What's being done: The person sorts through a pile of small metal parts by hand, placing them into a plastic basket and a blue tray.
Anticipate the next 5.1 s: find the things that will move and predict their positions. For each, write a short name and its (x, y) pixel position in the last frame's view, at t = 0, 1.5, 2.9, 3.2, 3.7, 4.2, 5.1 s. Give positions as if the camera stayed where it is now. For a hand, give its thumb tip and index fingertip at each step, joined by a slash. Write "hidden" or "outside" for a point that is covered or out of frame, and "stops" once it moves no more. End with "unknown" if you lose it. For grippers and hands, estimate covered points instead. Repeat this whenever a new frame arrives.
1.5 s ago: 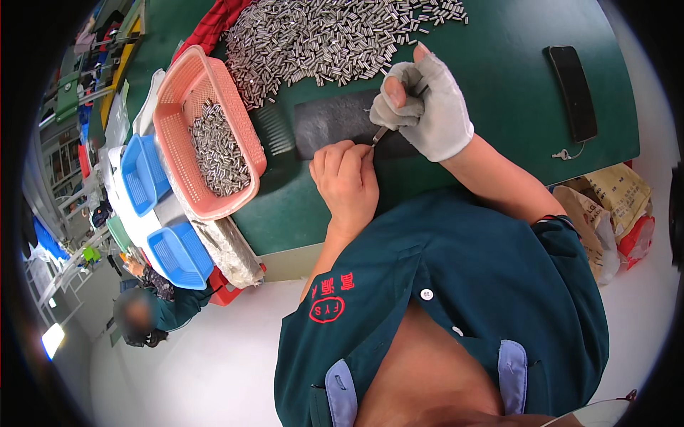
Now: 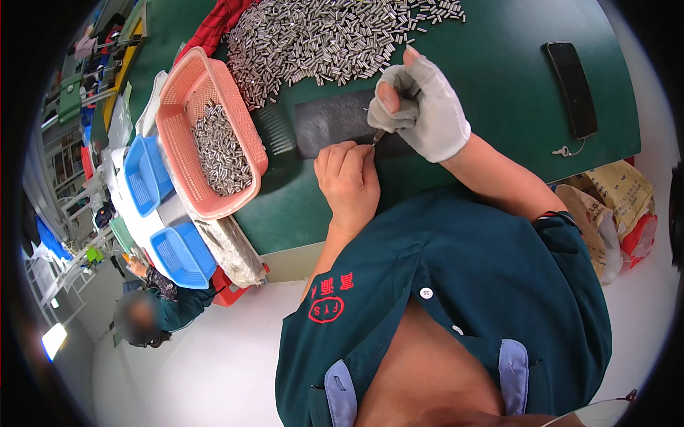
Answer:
small metal cylinder: hidden hidden hidden hidden hidden (312, 120) (350, 138)
left hand: (369, 153)/(368, 149) (361, 148)/(360, 147) (204, 183)/(196, 177) (290, 108)/(277, 100) (281, 98)/(274, 93) (304, 115)/(294, 111) (348, 139)/(337, 139)
right hand: (407, 51)/(399, 101) (393, 64)/(383, 108) (366, 142)/(364, 146) (367, 139)/(366, 144) (370, 138)/(369, 143) (376, 127)/(373, 130) (361, 137)/(357, 137)

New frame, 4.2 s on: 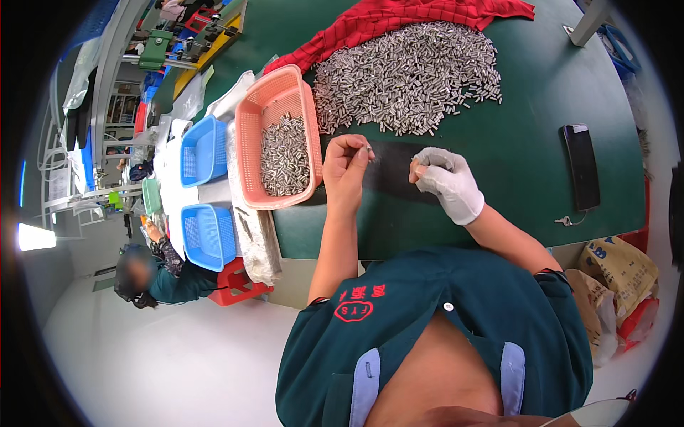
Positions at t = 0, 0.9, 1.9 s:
small metal cylinder: (370, 155) (397, 174) (404, 167)
left hand: (365, 149)/(358, 143) (394, 175)/(387, 171) (408, 177)/(403, 160)

